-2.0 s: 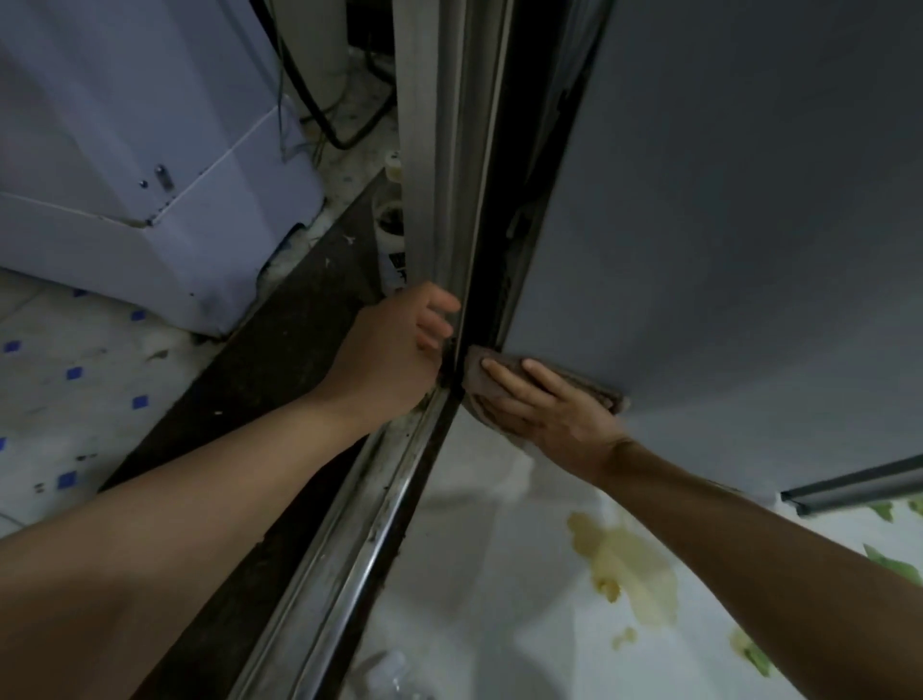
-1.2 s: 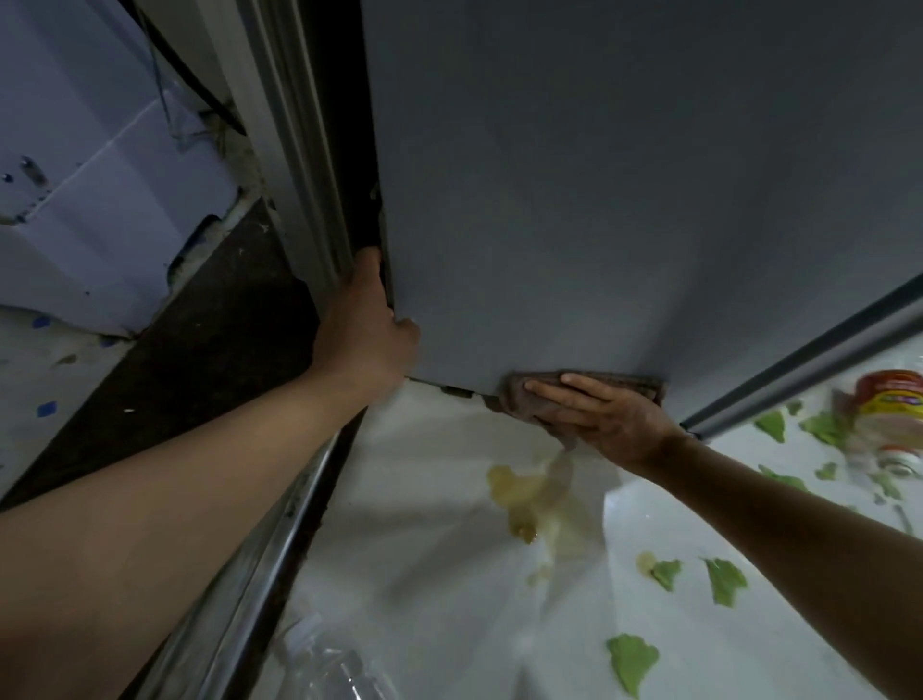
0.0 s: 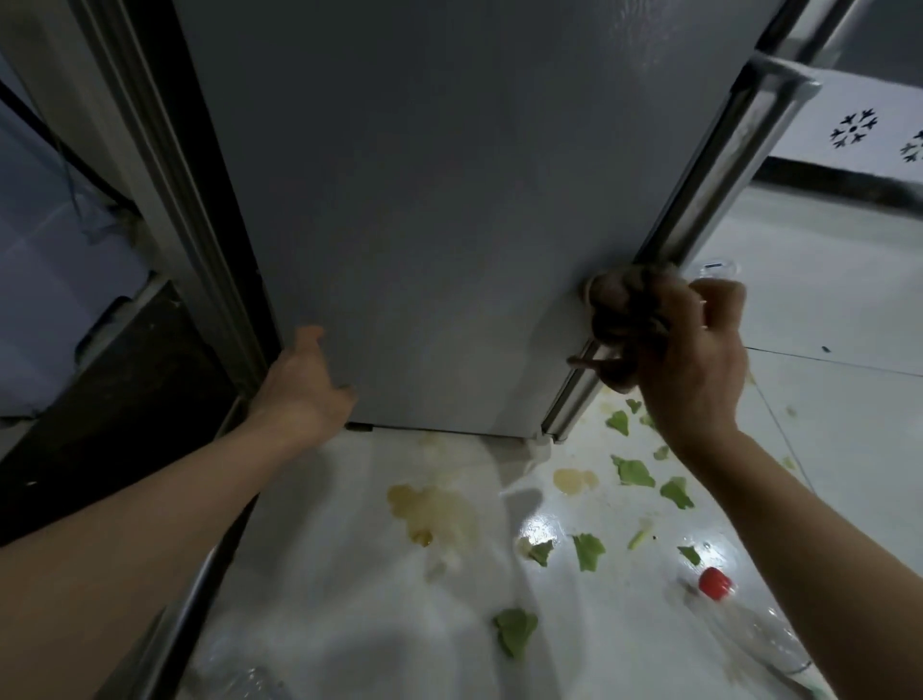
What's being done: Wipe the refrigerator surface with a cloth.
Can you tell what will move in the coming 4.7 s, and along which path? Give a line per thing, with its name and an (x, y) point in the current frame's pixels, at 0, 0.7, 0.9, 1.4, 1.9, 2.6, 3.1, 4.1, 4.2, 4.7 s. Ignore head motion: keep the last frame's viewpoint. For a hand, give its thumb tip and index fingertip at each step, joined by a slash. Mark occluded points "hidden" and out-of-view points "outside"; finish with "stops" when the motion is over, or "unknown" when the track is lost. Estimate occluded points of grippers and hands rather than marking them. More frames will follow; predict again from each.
brown cleaning cloth: (623, 318) (496, 411) (380, 388) (518, 418) (429, 428) (545, 445) (543, 446) (759, 146) (767, 130) outside
left hand: (352, 381)/(321, 331) (344, 379)/(326, 337) (337, 374)/(319, 331) (356, 379)/(339, 346) (351, 380)/(335, 345) (496, 368)/(520, 346) (514, 329)/(563, 304) (603, 105)/outside (667, 23)/outside unknown
right hand: (635, 314)/(653, 294) (497, 424)/(522, 414) (370, 393)/(406, 386) (523, 407)/(548, 413) (463, 415)/(448, 412) (553, 444)/(576, 438) (564, 427)/(585, 428) (777, 84)/(843, 88) (785, 67)/(844, 73) outside

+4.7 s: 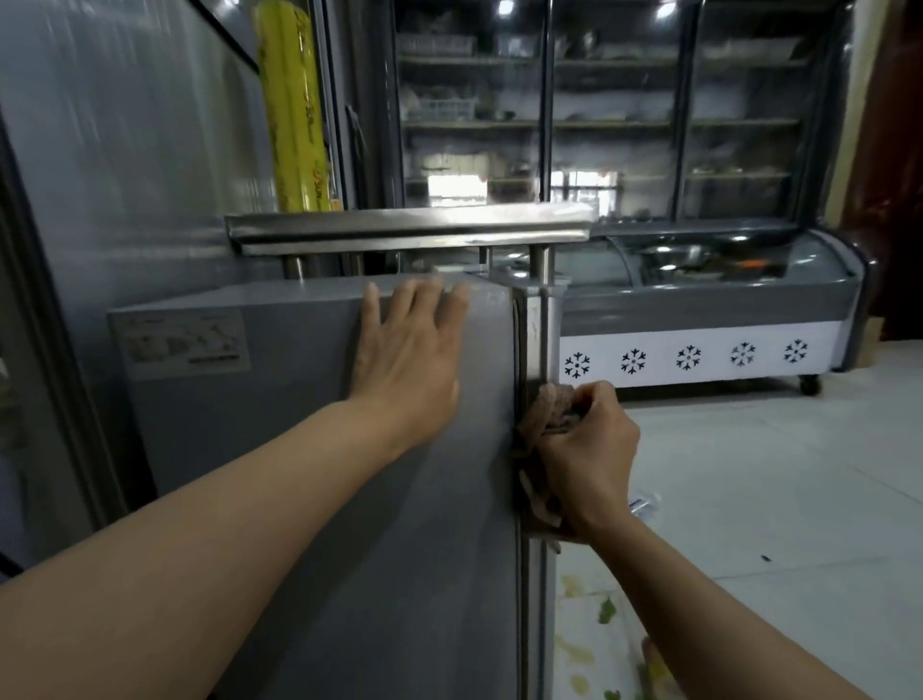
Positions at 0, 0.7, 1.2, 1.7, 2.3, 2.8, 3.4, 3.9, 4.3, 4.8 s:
brown cleaning cloth: (542, 447) (541, 317) (562, 331) (666, 62) outside outside outside (911, 29) (850, 41) (671, 167)
left hand: (449, 362)/(463, 280) (453, 331)/(457, 288) (430, 333)/(449, 304) (538, 102)/(535, 99) outside outside outside (893, 1)/(840, 22) (845, 33)/outside (712, 137)/(679, 129)
right hand: (546, 418)/(567, 409) (547, 306)/(557, 282) (577, 305)/(564, 278) (718, 51)/(682, 38) outside outside outside (902, 30)/(897, 51) (842, 54)/(811, 35) (665, 170)/(669, 161)

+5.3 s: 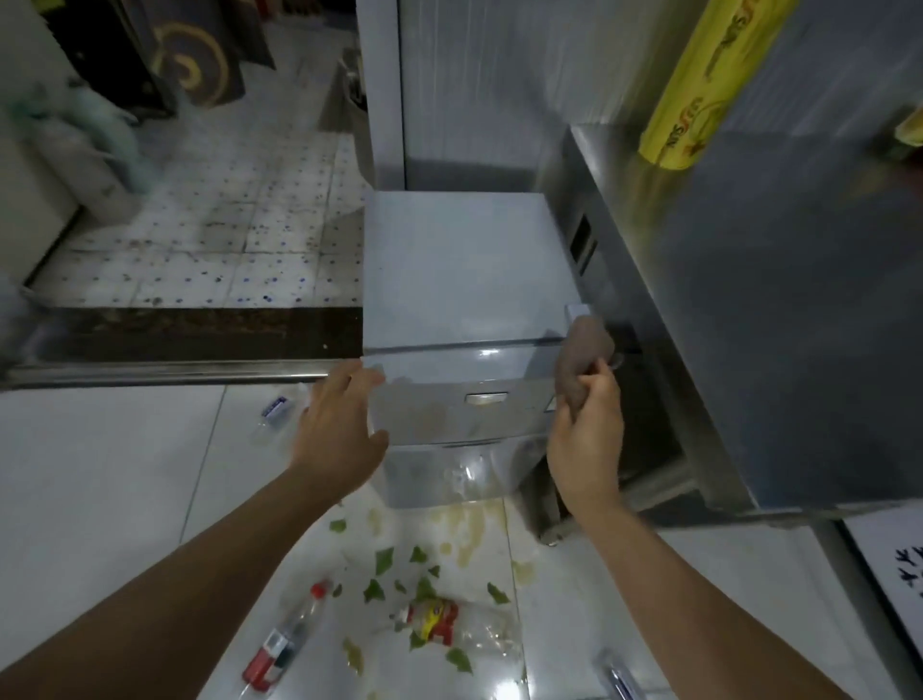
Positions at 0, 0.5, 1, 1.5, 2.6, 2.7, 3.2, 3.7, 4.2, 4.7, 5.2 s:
brown cleaning cloth: (581, 358) (522, 380) (447, 399) (402, 402) (472, 392) (528, 387) (540, 389) (556, 422) (481, 428) (475, 420) (509, 416)
left hand: (386, 433)/(381, 376) (366, 409)/(371, 368) (352, 409)/(343, 376) (343, 402)/(334, 377) (381, 394)/(380, 365) (386, 395)/(380, 366) (439, 396)/(438, 365) (439, 396)/(438, 367) (438, 392)/(441, 367) (400, 417)/(400, 388) (377, 434)/(377, 408)
right hand: (558, 398)/(570, 376) (518, 388)/(533, 358) (423, 398)/(414, 383) (382, 408)/(350, 391) (462, 397)/(456, 382) (523, 396)/(534, 373) (520, 393)/(544, 372) (549, 428)/(577, 410) (473, 437)/(459, 423) (462, 422)/(453, 413) (484, 410)/(510, 397)

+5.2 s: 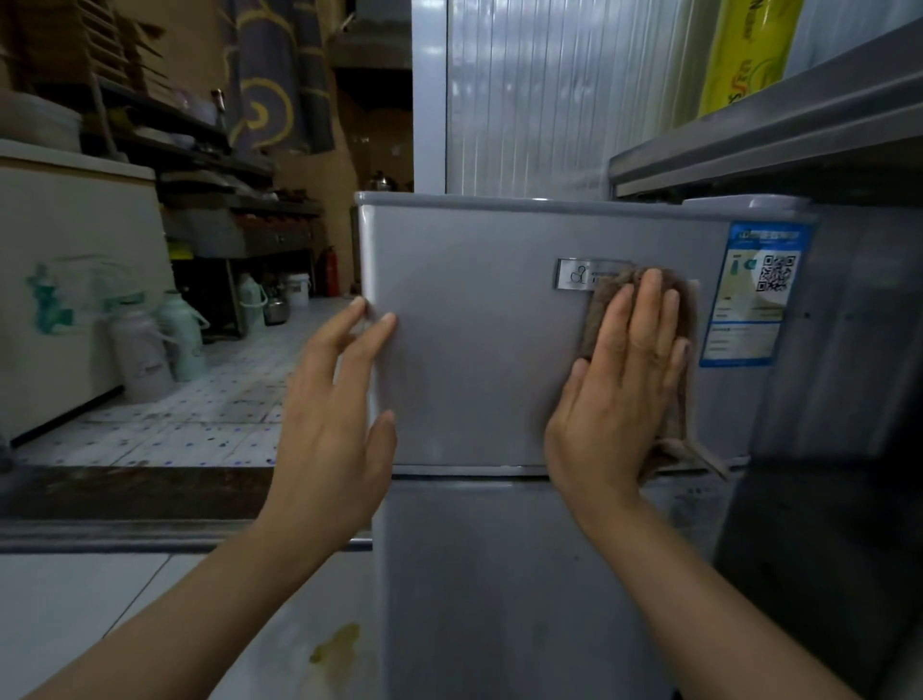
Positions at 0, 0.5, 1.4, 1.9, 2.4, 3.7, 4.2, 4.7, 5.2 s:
brown cleaning cloth: (639, 346) (580, 377) (451, 474) (487, 483) (662, 476) (706, 529) (714, 522) (704, 522) (543, 536)
left hand: (383, 412)/(389, 315) (365, 427)/(359, 335) (339, 496)/(341, 410) (402, 477)/(377, 424) (406, 476)/(396, 432) (376, 483)/(378, 447) (351, 464)/(356, 443) (355, 472)/(354, 442) (351, 473)/(350, 451)
right hand: (586, 354)/(636, 286) (529, 379)/(542, 303) (423, 495)/(388, 465) (448, 490)/(427, 460) (641, 487)/(636, 457) (712, 511)/(734, 477) (709, 509)/(743, 473) (680, 526)/(737, 492) (532, 550)/(510, 503)

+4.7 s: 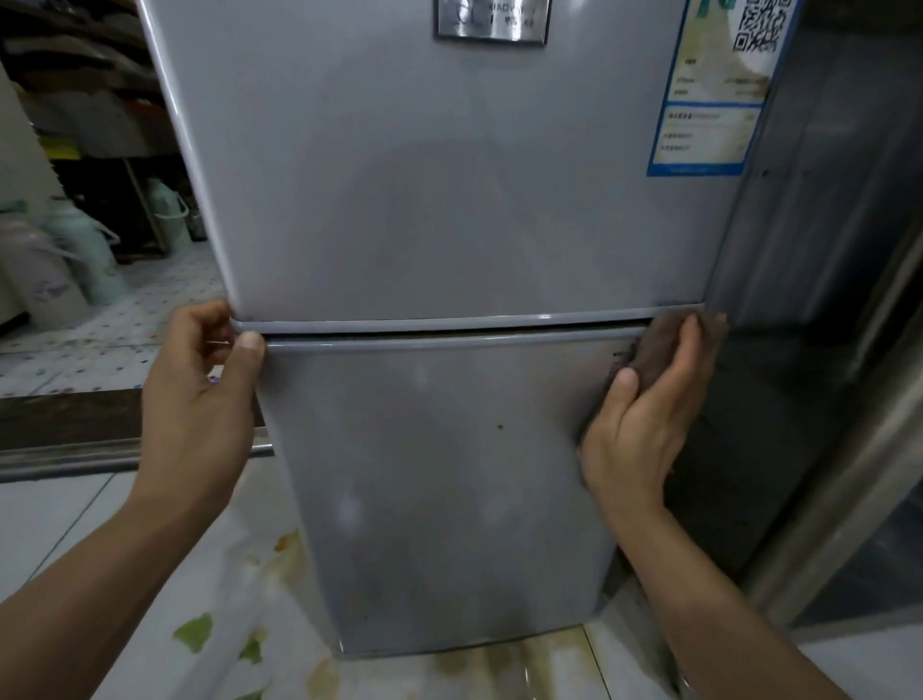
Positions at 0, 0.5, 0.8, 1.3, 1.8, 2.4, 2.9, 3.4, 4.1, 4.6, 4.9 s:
brown cleaning cloth: (652, 361) (483, 387) (538, 367) (474, 358) (316, 371) (388, 376) (479, 386) (571, 393) (639, 362) (571, 440) (513, 531)
left hand: (252, 330)/(250, 300) (246, 332)/(243, 307) (250, 331)/(251, 311) (259, 331)/(253, 322) (182, 304)/(245, 333) (287, 374)/(265, 376) (294, 377)/(269, 380) (317, 444)/(284, 427) (309, 451)/(276, 446) (307, 461)/(290, 454) (313, 492)/(294, 470)
right hand: (628, 367)/(688, 326) (472, 404)/(443, 354) (513, 386)/(521, 342) (468, 394)/(442, 352) (279, 397)/(241, 361) (373, 406)/(326, 377) (488, 415)/(439, 390) (580, 427)/(540, 389) (601, 410)/(620, 353) (549, 487)/(528, 446) (524, 555)/(455, 545)

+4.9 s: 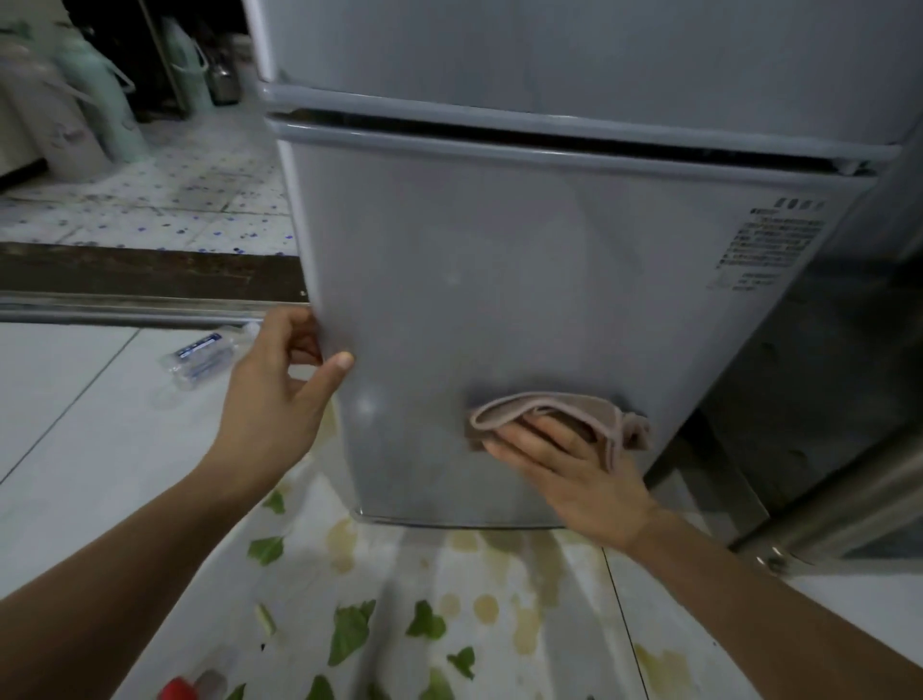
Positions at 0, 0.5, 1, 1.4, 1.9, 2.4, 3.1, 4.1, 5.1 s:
brown cleaning cloth: (555, 423) (476, 396) (403, 360) (409, 418) (479, 466) (561, 484) (622, 473) (471, 498) (393, 487)
left hand: (347, 348)/(328, 320) (309, 366)/(330, 336) (268, 389)/(303, 329) (281, 411)/(313, 354) (362, 424)/(340, 357) (370, 406)/(337, 377) (366, 406)/(337, 381) (347, 453)/(342, 429) (262, 499)/(293, 447)
right hand: (562, 449)/(492, 427) (462, 438)/(404, 412) (366, 412)/(323, 371) (380, 460)/(333, 432) (468, 517)/(423, 525) (572, 511)/(512, 489) (635, 513)/(589, 494) (450, 514)/(433, 501) (376, 525)/(363, 498)

